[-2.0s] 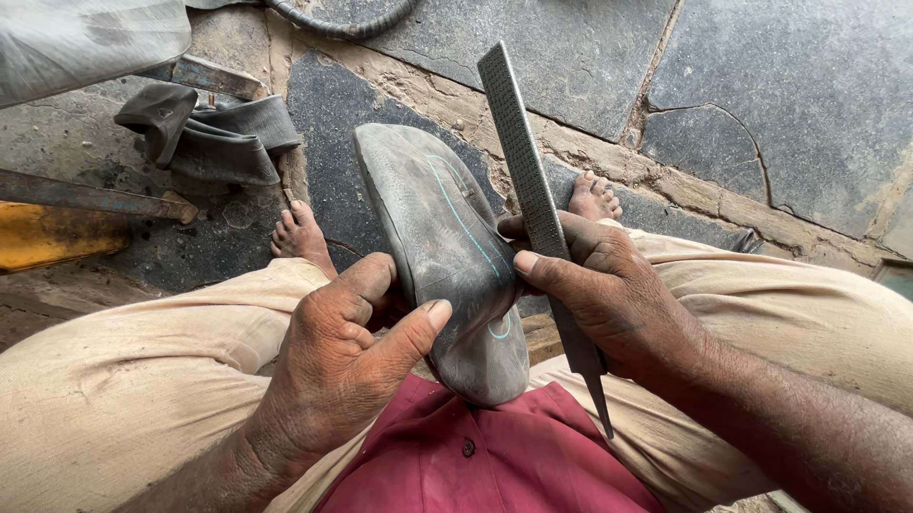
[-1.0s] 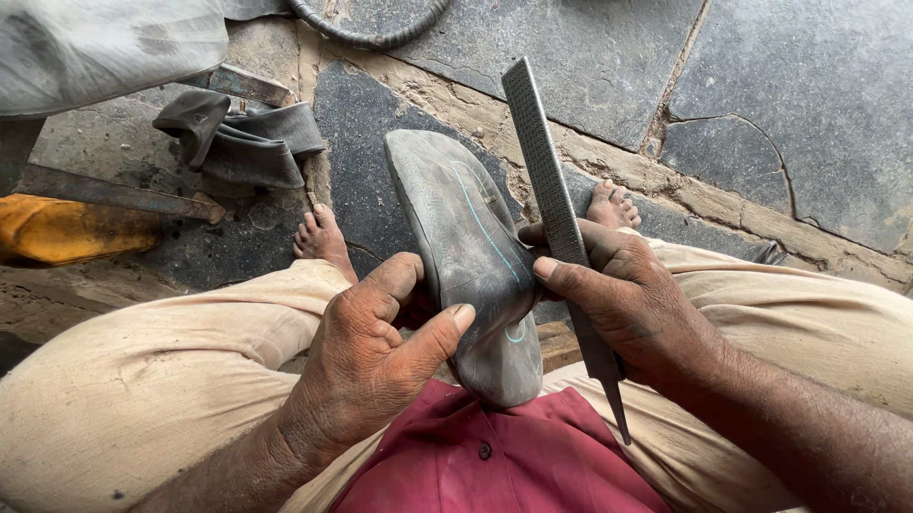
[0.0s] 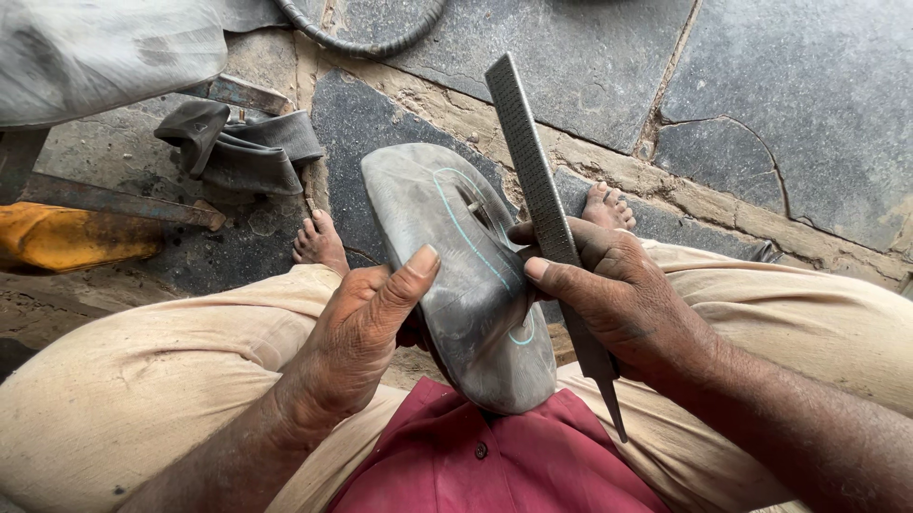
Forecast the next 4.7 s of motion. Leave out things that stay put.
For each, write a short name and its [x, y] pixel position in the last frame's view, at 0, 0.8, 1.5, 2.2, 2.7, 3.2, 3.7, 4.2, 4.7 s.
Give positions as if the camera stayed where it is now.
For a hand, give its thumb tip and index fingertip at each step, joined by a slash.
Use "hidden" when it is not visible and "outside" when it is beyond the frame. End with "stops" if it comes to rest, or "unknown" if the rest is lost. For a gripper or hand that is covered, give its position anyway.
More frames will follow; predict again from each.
gray rubber inner tube with blue line: [462, 274] [439, 293] [264, 385] [250, 507] [185, 480] [174, 470] [168, 480] [202, 432] [184, 452]
flat metal rasp file: [555, 237] [578, 243] [581, 248] [511, 355] [407, 408] [356, 470] [317, 509] [365, 499] [361, 504]
left hand: [423, 258]/[455, 308] [388, 250]/[368, 322] [113, 437]/[71, 399] outside/[258, 508] [300, 508]/[256, 481] [275, 493]/[249, 484] [270, 506]/[233, 499] [293, 470]/[270, 463] [290, 492]/[262, 479]
right hand: [534, 267]/[513, 251] [570, 276]/[544, 223] [577, 318]/[582, 239] [567, 430]/[548, 390] [446, 480]/[431, 398] outside/[397, 472] outside/[342, 509] outside/[395, 482] outside

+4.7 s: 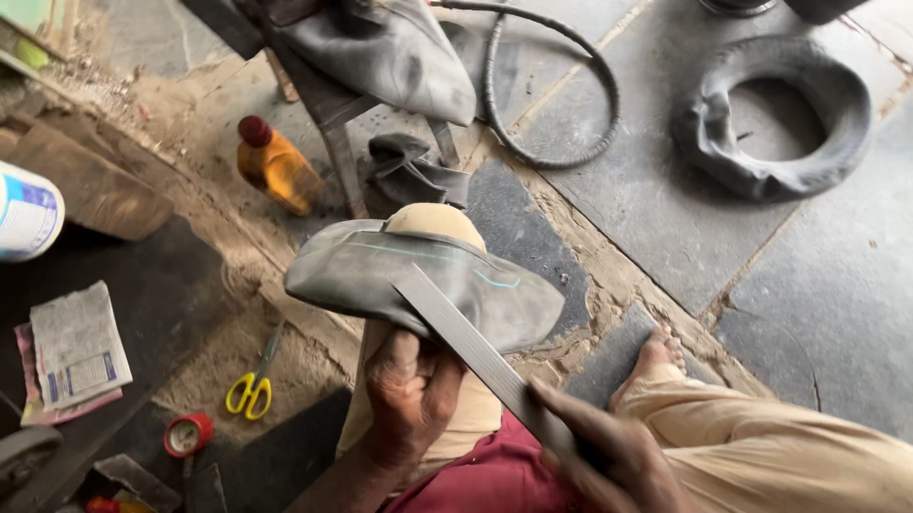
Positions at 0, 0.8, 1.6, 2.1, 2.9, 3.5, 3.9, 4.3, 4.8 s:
flat metal rasp file: [502, 379] [519, 389] [511, 375] [513, 390] [511, 374] [499, 357] [521, 375] [533, 377] [516, 366]
left hand: [460, 345]/[450, 324] [454, 337]/[436, 317] [444, 345]/[426, 317] [447, 341]/[428, 318] [458, 336]/[430, 310] [464, 336]/[443, 322] [464, 338]/[436, 315] [463, 335]/[445, 329] [463, 340]/[452, 328]
right hand: [548, 458]/[536, 392] [567, 462]/[549, 393] [550, 443]/[534, 370] [565, 466]/[544, 394] [555, 423]/[539, 357] [557, 431]/[539, 362] [571, 443]/[553, 369] [580, 450]/[566, 379] [565, 440]/[548, 365]

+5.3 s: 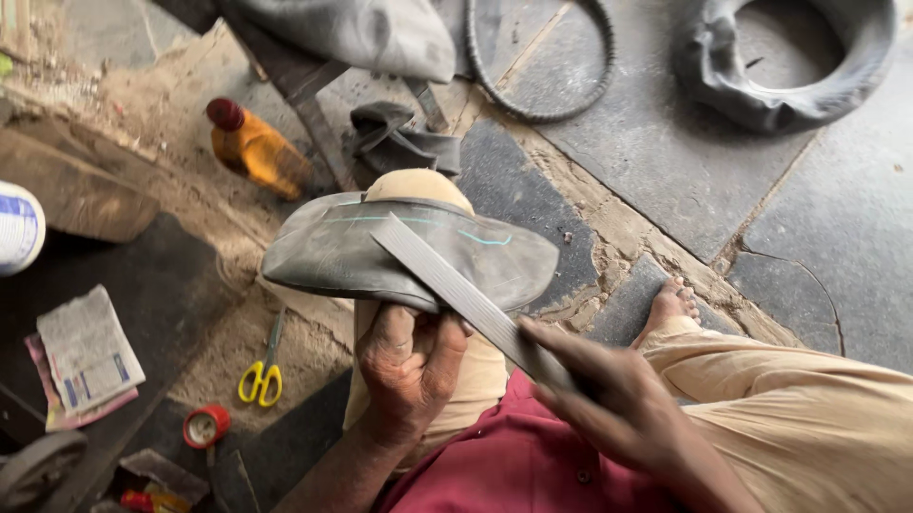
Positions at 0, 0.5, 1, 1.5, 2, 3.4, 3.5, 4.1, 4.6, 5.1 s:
gray rubber inner tube with blue line: [399, 256] [400, 258] [399, 259] [404, 259] [410, 265] [631, 259] [634, 262] [624, 202] [619, 210] [621, 208]
flat metal rasp file: [485, 318] [471, 302] [470, 294] [480, 287] [496, 310] [733, 223] [721, 224] [715, 169] [706, 186] [717, 185]
left hand: [455, 315]/[443, 298] [455, 316]/[442, 302] [452, 316]/[433, 301] [448, 314]/[428, 300] [450, 317]/[429, 296] [611, 229]/[631, 213] [609, 237]/[628, 224] [620, 224]/[616, 198] [587, 183]/[574, 231] [613, 214]/[604, 238]
right hand: [550, 396]/[533, 326] [536, 383]/[522, 316] [529, 375]/[518, 309] [531, 366]/[521, 299] [550, 384]/[533, 318] [709, 220]/[669, 214] [695, 217]/[655, 212] [674, 221]/[650, 195] [673, 238]/[647, 216] [682, 235]/[651, 213]

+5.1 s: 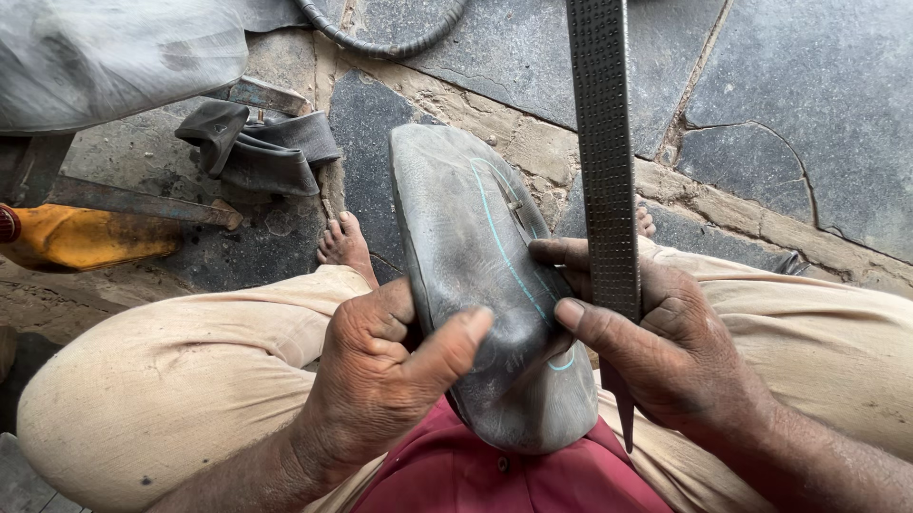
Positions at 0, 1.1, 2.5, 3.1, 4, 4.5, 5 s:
gray rubber inner tube with blue line: [488, 288] [488, 290] [492, 288] [494, 286] [490, 261] [494, 264] [443, 240]
flat metal rasp file: [611, 214] [611, 214] [608, 208] [609, 208] [605, 229] [586, 238] [624, 243]
left hand: [471, 317]/[472, 344] [440, 298]/[419, 366] [479, 348]/[490, 302] [480, 344]/[490, 305] [438, 309]/[433, 275] [435, 269]/[418, 235] [424, 262]/[427, 237]
right hand: [572, 313]/[540, 261] [572, 309]/[547, 260] [569, 302]/[540, 252] [569, 301]/[542, 253] [589, 307]/[539, 238] [585, 337]/[527, 261] [594, 302]/[558, 231]

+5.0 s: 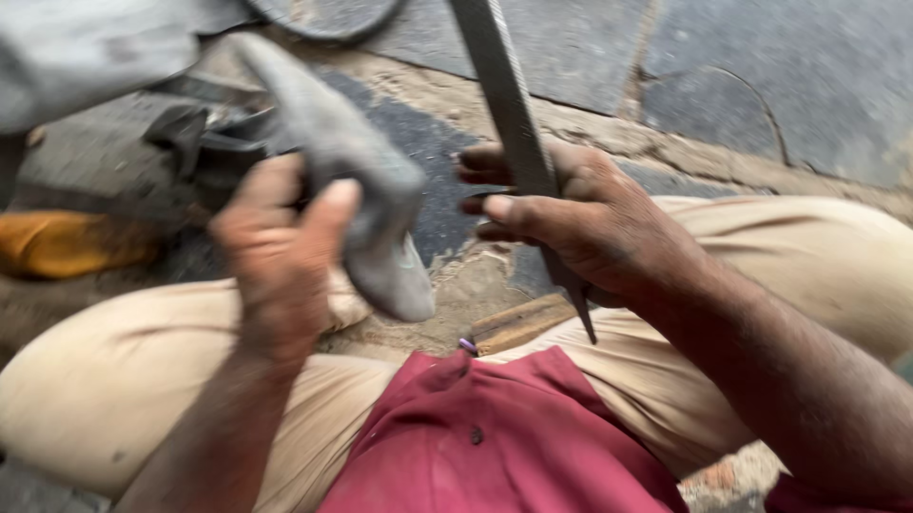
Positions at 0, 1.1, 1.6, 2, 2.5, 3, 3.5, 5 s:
gray rubber inner tube with blue line: [357, 171] [355, 178] [429, 213] [417, 207] stops
flat metal rasp file: [525, 154] [492, 168] [509, 132] [510, 140] stops
left hand: [340, 194]/[340, 170] [420, 226]/[421, 205] [397, 213]/[405, 219] [389, 204]/[405, 227] [370, 199]/[371, 250] [414, 236]/[413, 220] [427, 263]/[427, 192] [432, 264]/[425, 194]
right hand: [496, 208]/[472, 157] [472, 191]/[459, 185] [476, 185]/[461, 158] [479, 190]/[462, 168] [473, 193]/[456, 170] stops

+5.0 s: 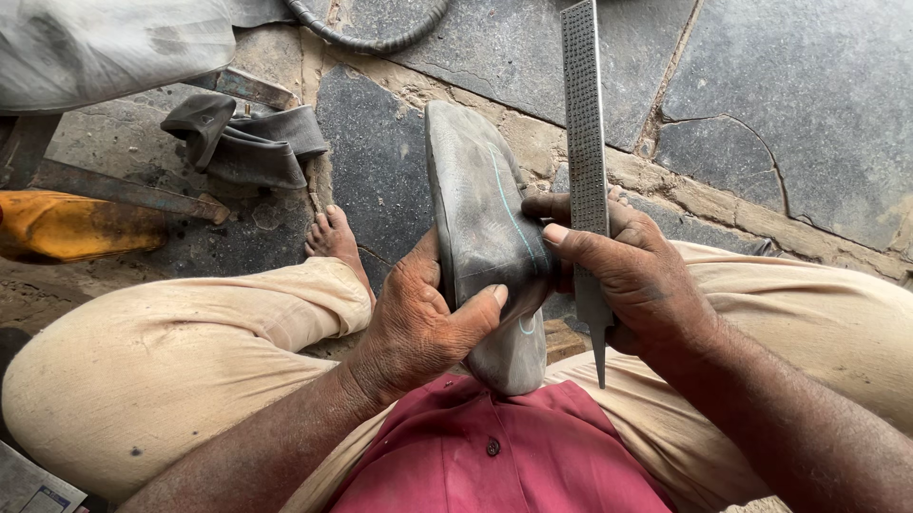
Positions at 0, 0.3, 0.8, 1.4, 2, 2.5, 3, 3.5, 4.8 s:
left hand: [499, 297]/[494, 226] [497, 292]/[491, 242] [492, 279]/[484, 249] [455, 242]/[454, 275] [483, 260]/[488, 252] [464, 243]/[463, 257] [462, 242]/[471, 249] [455, 237]/[466, 250] [475, 280]/[481, 234]

